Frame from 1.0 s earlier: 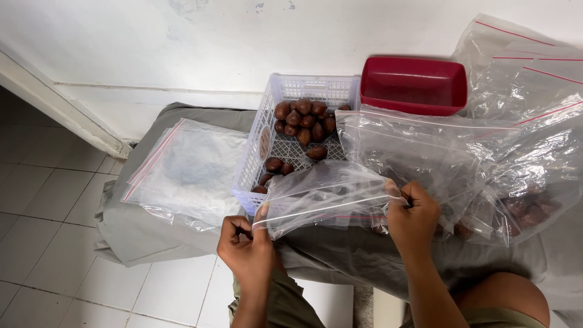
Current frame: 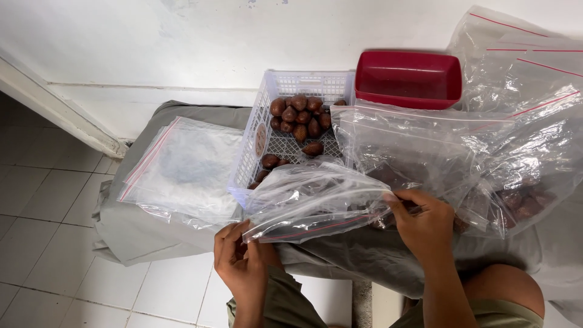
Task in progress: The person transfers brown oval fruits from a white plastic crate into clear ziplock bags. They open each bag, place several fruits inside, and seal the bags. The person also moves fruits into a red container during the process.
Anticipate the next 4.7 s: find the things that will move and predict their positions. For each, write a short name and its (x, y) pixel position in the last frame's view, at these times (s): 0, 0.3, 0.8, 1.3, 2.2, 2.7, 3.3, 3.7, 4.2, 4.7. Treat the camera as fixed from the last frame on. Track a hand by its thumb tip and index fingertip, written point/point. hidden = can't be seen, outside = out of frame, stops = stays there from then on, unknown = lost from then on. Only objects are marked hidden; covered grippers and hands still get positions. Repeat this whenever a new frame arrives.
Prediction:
clear ziplock bag with fruits: (317, 200) (322, 203) (321, 204) (329, 203) (340, 185) (338, 185) (338, 184) (337, 184) (330, 188) (319, 191)
left hand: (249, 234)/(250, 223) (254, 241)/(256, 228) (250, 247)/(257, 228) (267, 244)/(269, 235) (300, 222)/(300, 213) (290, 224)/(290, 228) (293, 224)/(286, 231) (292, 227)/(288, 237) (293, 233)/(288, 238) (282, 237)/(278, 244)
right hand: (385, 197)/(389, 195) (402, 204)/(408, 208) (403, 213)/(406, 210) (417, 211)/(416, 202) (327, 213)/(329, 216) (306, 229)/(312, 227) (303, 225)/(309, 227) (299, 226)/(304, 230) (304, 230)/(304, 234) (305, 226)/(305, 233)

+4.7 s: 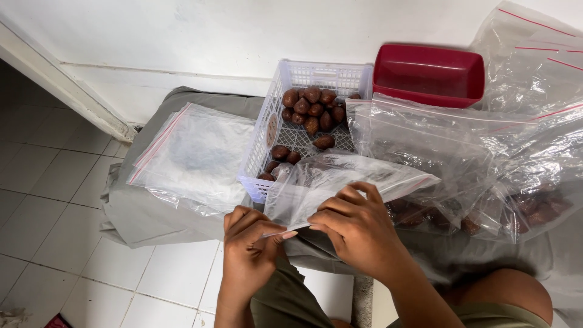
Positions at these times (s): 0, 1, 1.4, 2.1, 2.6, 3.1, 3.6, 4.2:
clear ziplock bag with fruits: (330, 184) (319, 185) (318, 184) (318, 186) (310, 186) (304, 185) (301, 187) (299, 188)
left hand: (289, 229)/(286, 236) (287, 231)/(294, 237) (300, 223)/(310, 231) (312, 224)/(315, 230) (314, 220)/(318, 225) (324, 219)/(335, 231) (324, 222)/(339, 231) (324, 222)/(329, 234)
right hand: (314, 219)/(313, 225) (337, 217)/(326, 227) (333, 216)/(333, 223) (359, 208)/(354, 218) (355, 212)/(355, 215) (348, 218)/(349, 226) (343, 219)/(347, 228) (344, 221)/(345, 227)

